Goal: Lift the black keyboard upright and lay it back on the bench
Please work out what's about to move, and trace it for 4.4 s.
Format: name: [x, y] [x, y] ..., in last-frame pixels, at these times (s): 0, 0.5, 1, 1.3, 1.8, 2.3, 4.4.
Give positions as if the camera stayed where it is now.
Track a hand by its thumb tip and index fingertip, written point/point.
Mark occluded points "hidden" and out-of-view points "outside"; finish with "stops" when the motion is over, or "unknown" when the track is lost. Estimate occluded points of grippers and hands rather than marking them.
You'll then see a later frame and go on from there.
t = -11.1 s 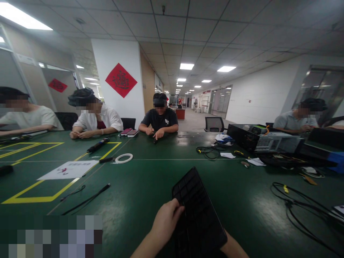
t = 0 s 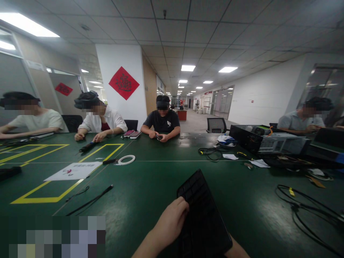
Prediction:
black keyboard: [203, 216] [204, 215] [199, 210] [146, 172] [136, 175] [137, 176] [139, 175]
black computer mouse: hidden hidden hidden [195, 218] [194, 218] [215, 205] [259, 210]
left hand: [182, 213]/[190, 216] [181, 209]/[183, 201] [186, 211]/[183, 199] [146, 175]/[140, 177] [141, 176]/[140, 176] [103, 199]/[107, 205] [141, 177]/[139, 179]

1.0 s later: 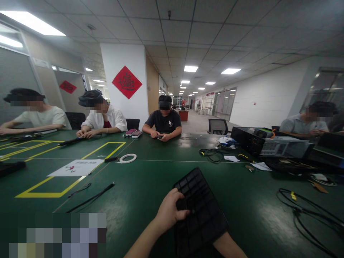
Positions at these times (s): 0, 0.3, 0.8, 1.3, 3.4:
black keyboard: [199, 211] [147, 171] [137, 174] [139, 175] [140, 174]
black computer mouse: hidden [195, 219] [194, 218] [216, 205] [260, 212]
left hand: [186, 210]/[184, 199] [147, 174]/[141, 176] [142, 174]/[141, 175] [105, 196]/[109, 202] [142, 176]/[140, 177]
right hand: [196, 213]/[193, 204] [198, 228]/[190, 209] [197, 228]/[191, 209] [217, 213]/[211, 198] [256, 213]/[256, 205]

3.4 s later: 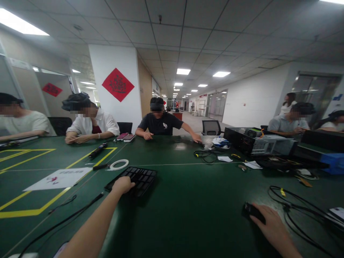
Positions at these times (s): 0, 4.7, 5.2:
black keyboard: [133, 181] [196, 221] [196, 220]
left hand: [135, 183]/[133, 185] [175, 215]/[179, 216] [186, 238]/[183, 211]

